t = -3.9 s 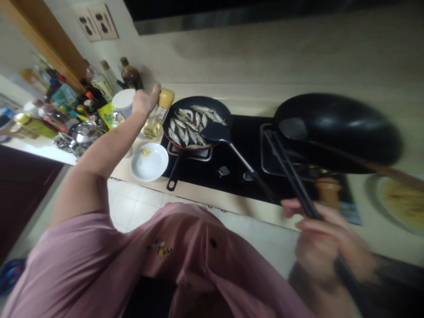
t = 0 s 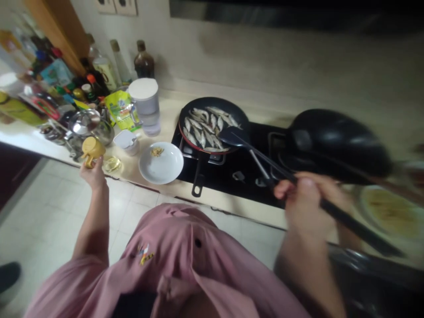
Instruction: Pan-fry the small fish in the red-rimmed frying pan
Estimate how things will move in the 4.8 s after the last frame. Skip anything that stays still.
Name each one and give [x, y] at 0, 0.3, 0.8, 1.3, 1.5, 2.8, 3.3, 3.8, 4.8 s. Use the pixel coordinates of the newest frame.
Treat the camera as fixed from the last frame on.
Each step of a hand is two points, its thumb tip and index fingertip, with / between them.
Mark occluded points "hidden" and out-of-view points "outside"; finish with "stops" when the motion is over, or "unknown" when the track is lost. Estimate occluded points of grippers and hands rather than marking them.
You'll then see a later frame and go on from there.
oil bottle with yellow lid: [101, 157] [102, 152] [104, 145] stops
pair of black chopsticks: [311, 194] [296, 205] [278, 194] [258, 217] [229, 210] hidden hidden hidden [313, 141]
stove control knob: [238, 176] [238, 176] [238, 176] [238, 176] [238, 176] hidden [243, 185] [238, 176] [238, 176]
right hand: [299, 177]/[294, 177] [285, 187]/[283, 184] [272, 180]/[266, 180] [255, 208]/[240, 206] [226, 213]/[220, 205] unknown

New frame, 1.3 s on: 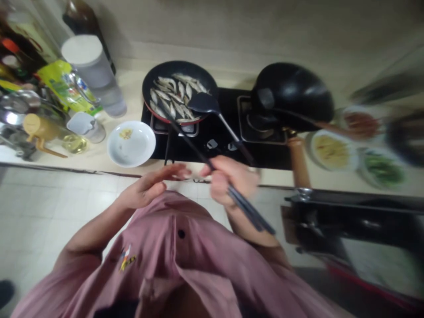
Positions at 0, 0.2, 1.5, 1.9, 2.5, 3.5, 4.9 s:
pair of black chopsticks: [219, 177] [191, 175] hidden hidden hidden [265, 93] [207, 88]
stove control knob: [212, 144] [212, 144] hidden [216, 154] [211, 147] stops
left hand: [167, 187]/[184, 180] [196, 166]/[214, 175] unknown
right hand: [214, 168]/[204, 171] [189, 180]/[180, 172] unknown

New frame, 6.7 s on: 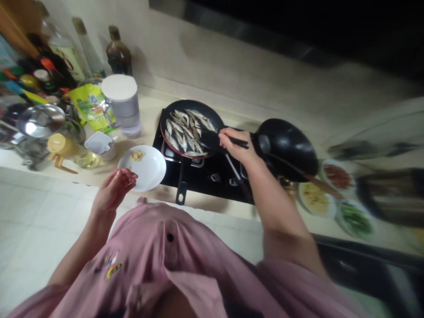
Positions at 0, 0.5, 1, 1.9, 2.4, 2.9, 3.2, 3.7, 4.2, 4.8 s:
pair of black chopsticks: [224, 137] [231, 134] [228, 133] [240, 135] [219, 137] [237, 135] [243, 135] [226, 135] [238, 134] [221, 133]
right hand: [220, 135]/[217, 139] [226, 128]/[225, 135] [225, 130]/[223, 136] [248, 121]/[242, 133] [216, 137]/[215, 139] [244, 124]/[240, 133] [247, 124]/[242, 135] [223, 130]/[222, 135] [242, 124]/[238, 134] [217, 130]/[216, 135]

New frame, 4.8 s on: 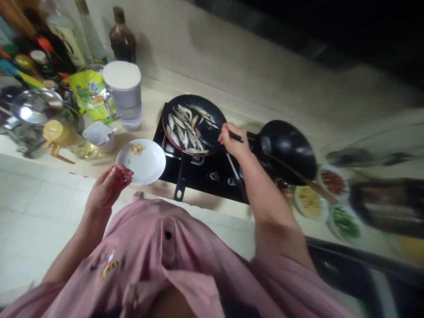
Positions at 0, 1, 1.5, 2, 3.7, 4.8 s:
pair of black chopsticks: [224, 131] [228, 124] [235, 121] [230, 119] [242, 131] [239, 130]
right hand: [220, 127]/[218, 132] [230, 114]/[227, 124] [236, 112]/[231, 122] [233, 115]/[230, 119] [241, 122]/[239, 129] [238, 123]/[233, 131]

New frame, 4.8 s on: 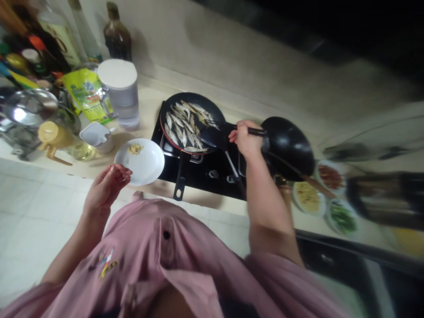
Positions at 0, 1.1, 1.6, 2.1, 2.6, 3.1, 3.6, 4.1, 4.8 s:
pair of black chopsticks: [237, 127] [212, 123] [205, 126] [214, 120] [214, 119] [202, 130] [207, 121] [211, 124] [208, 125]
small silver fish: [201, 112] [181, 116] stops
left hand: [116, 166]/[122, 170] [107, 172]/[114, 175] [110, 171]/[114, 176] unknown
right hand: [236, 120]/[231, 129] [207, 121]/[206, 125] [202, 125]/[199, 127] [215, 110]/[213, 120] [208, 109]/[207, 119] [196, 128]/[194, 129] [205, 115]/[204, 122] [208, 117]/[207, 124] [204, 119]/[203, 128]

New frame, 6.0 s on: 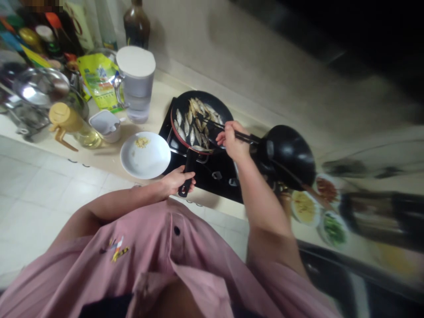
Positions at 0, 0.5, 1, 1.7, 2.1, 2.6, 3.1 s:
pair of black chopsticks: [228, 131] [208, 149] [224, 148] [218, 147] [222, 144] [218, 115] [201, 139]
right hand: [224, 122]/[220, 129] [207, 150]/[203, 150] [224, 140]/[219, 144] [213, 140]/[207, 142] [217, 137]/[213, 142] [213, 114]/[212, 124] [193, 135]/[192, 137]

